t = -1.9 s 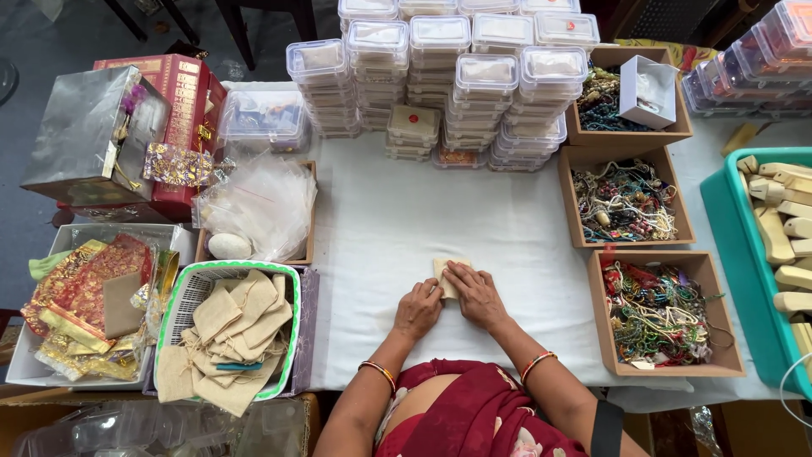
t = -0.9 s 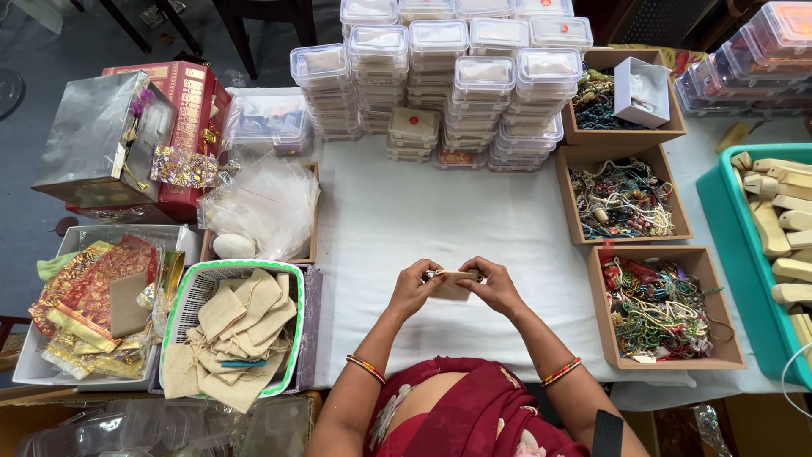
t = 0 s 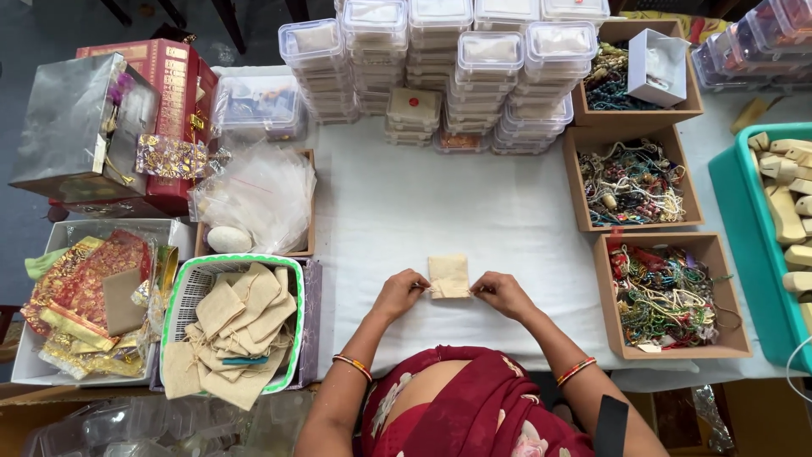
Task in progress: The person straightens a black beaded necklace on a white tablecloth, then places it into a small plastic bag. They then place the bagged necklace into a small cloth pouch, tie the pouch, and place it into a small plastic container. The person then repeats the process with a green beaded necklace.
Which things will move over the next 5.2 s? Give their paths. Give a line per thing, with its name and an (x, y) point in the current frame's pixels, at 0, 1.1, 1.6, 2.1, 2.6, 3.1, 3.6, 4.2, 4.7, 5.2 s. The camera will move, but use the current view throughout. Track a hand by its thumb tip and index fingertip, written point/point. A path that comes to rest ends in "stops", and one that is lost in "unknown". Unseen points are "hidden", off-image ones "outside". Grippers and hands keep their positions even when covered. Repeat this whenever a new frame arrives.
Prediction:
small beige cloth pouch: (448, 277) (446, 270) (446, 270) (447, 269) (451, 269) (450, 282) (442, 286) (473, 284) (501, 285) (524, 289)
left hand: (421, 289)/(428, 285) (443, 296)/(446, 280) (437, 289)/(441, 283) (444, 288)/(442, 275) (442, 273)/(432, 258) (445, 285)/(439, 280) (433, 274)/(437, 275) (467, 279)/(461, 274) (493, 278)/(490, 276) (518, 298)/(512, 282)
right hand: (475, 295)/(473, 290) (459, 281)/(455, 277) (453, 295)/(449, 285) (458, 280)/(454, 277) (456, 277)/(464, 248) (457, 289)/(466, 278) (453, 288)/(444, 274) (487, 269)/(485, 267) (509, 270)/(503, 275) (525, 292)/(533, 270)

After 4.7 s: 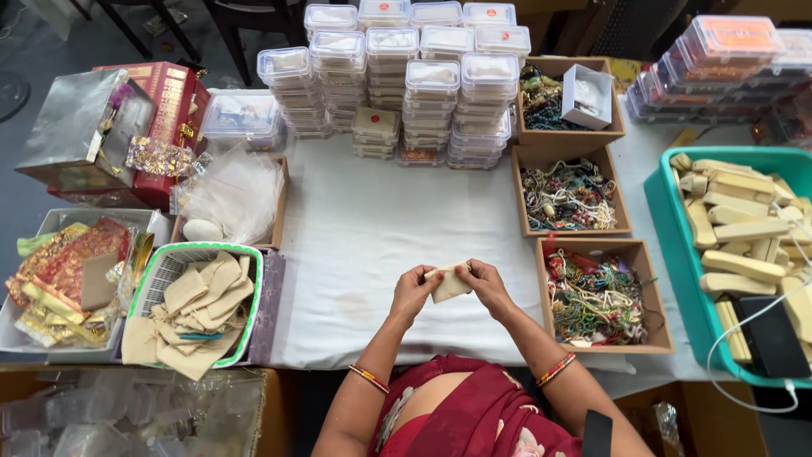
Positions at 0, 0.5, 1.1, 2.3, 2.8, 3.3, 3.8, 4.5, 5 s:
small beige cloth pouch: (450, 282) (465, 282) (462, 282) (415, 260) (406, 262) (395, 263) (370, 281) (424, 260) (426, 264)
left hand: (442, 274)/(440, 273) (461, 292)/(457, 277) (463, 289)/(459, 264) (402, 257)/(402, 243) (405, 265)/(399, 253) (374, 245)/(384, 250) (366, 265)/(364, 269) (151, 418)/(113, 450) unknown
right hand: (457, 267)/(454, 273) (464, 283)/(471, 262) (461, 282)/(465, 277) (418, 236)/(419, 239) (405, 268)/(400, 253) (405, 256)/(399, 243) (364, 283)/(361, 252) (422, 255)/(420, 256) (425, 257)/(423, 258)

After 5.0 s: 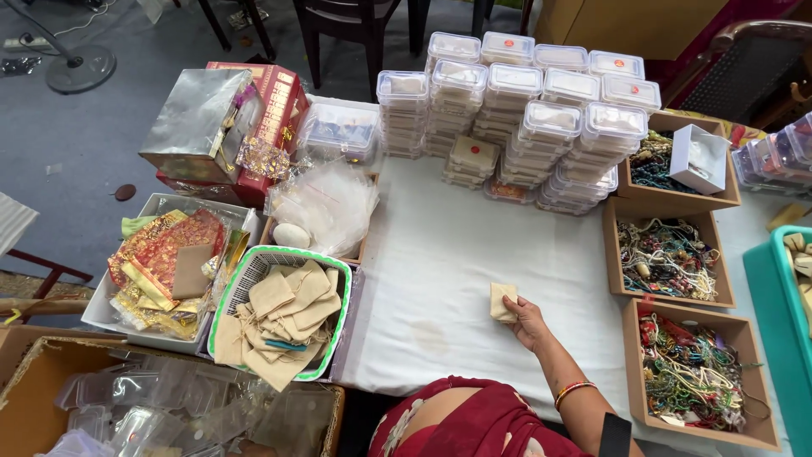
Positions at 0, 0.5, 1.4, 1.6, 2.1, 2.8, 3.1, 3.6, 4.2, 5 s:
small beige cloth pouch: (504, 302) (497, 298) (528, 297) (509, 300) (482, 322) (490, 335) stops
small clear plastic container: hidden hidden (482, 301) (485, 303) (488, 311) (491, 320) (489, 323) (487, 320) (490, 331) (488, 334)
right hand: (504, 296)/(499, 295) (498, 293)/(492, 291) (530, 302)/(530, 284) (510, 309)/(507, 290) (482, 330)/(484, 318) (501, 327)/(498, 320) (507, 328)/(498, 325) (494, 332)/(498, 322) (499, 357)/(496, 330) (504, 361)/(493, 324)

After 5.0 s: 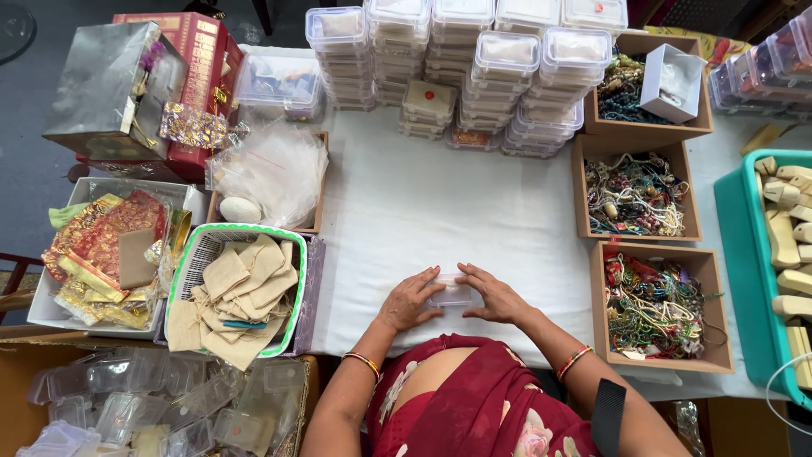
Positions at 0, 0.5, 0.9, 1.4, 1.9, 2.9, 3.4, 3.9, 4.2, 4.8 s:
small beige cloth pouch: (450, 292) (453, 286) (454, 284) (449, 284) (433, 281) (437, 277) (430, 263) (428, 257) (412, 232) (429, 84)
small clear plastic container: (450, 291) (453, 285) (454, 283) (449, 283) (433, 279) (437, 276) (430, 262) (428, 255) (412, 232) (429, 86)
left hand: (442, 312)/(442, 284) (444, 291)/(444, 274) (447, 283)/(446, 269) (431, 275)/(435, 259) (416, 275)/(420, 256) (428, 273)/(429, 260) (426, 268)/(417, 232) (426, 263)/(428, 245) (417, 252)/(398, 231) (397, 270)/(388, 253)
right hand: (468, 316)/(456, 281) (470, 291)/(464, 274) (471, 290)/(466, 264) (468, 292)/(466, 257) (459, 294)/(457, 249) (460, 290)/(451, 252) (456, 273)/(460, 228) (452, 265)/(446, 241) (436, 238)/(428, 220) (425, 116)/(413, 99)

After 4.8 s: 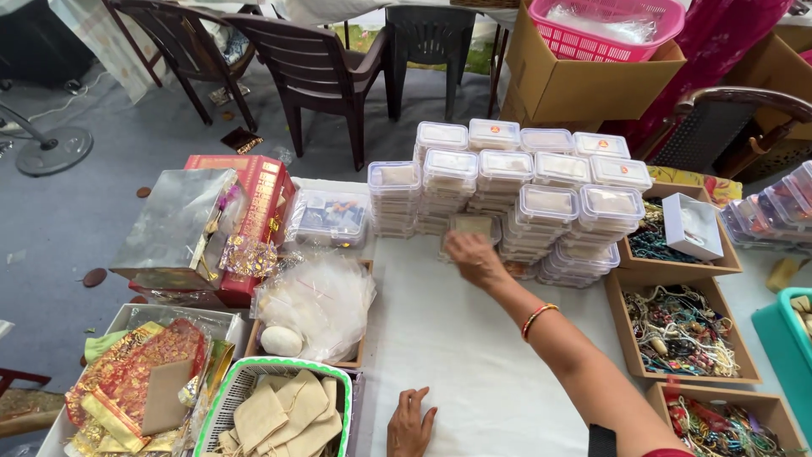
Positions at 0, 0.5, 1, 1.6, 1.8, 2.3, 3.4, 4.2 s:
green beaded necklace: hidden hidden hidden hidden hidden hidden (539, 378) (517, 399)
left hand: (434, 408)/(423, 388) (435, 413)/(431, 408) (436, 412)/(432, 407) (424, 406)/(422, 391) (426, 395)/(421, 381) (443, 399)/(434, 379) (438, 417)/(432, 398) (471, 396)/(475, 393)
right hand: (460, 248)/(448, 234) (441, 274)/(434, 259) (430, 289)/(431, 272) (619, 369)/(622, 359) (712, 387)/(713, 381) (670, 423)/(672, 412) (598, 372)/(600, 364) (569, 407)/(558, 405)

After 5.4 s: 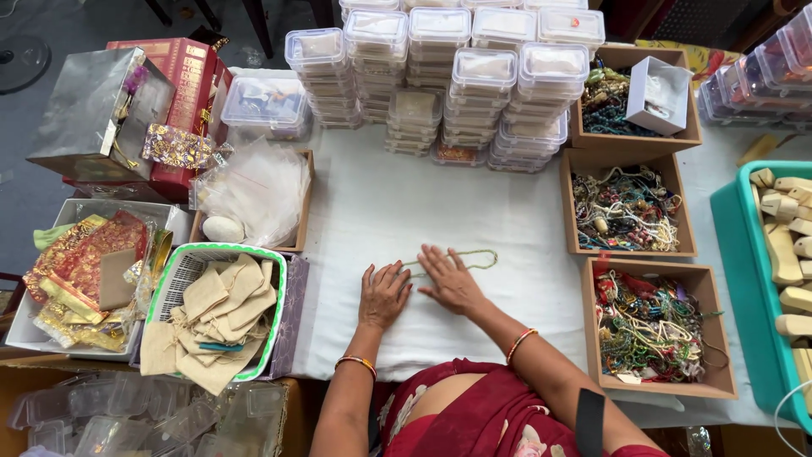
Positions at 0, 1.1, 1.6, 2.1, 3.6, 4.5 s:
green beaded necklace: (450, 261) (447, 263) (435, 280) (464, 281) (476, 247) (434, 268)
left hand: (410, 286)/(408, 272) (407, 281)/(404, 263) (409, 287)/(409, 277) (406, 286)/(406, 265) (406, 285)/(403, 266) (392, 274)/(385, 264)
right hand: (423, 282)/(427, 249) (453, 272)/(466, 245) (433, 328)/(442, 316) (416, 296)/(420, 278) (438, 281)/(446, 260) (474, 279)/(482, 272)

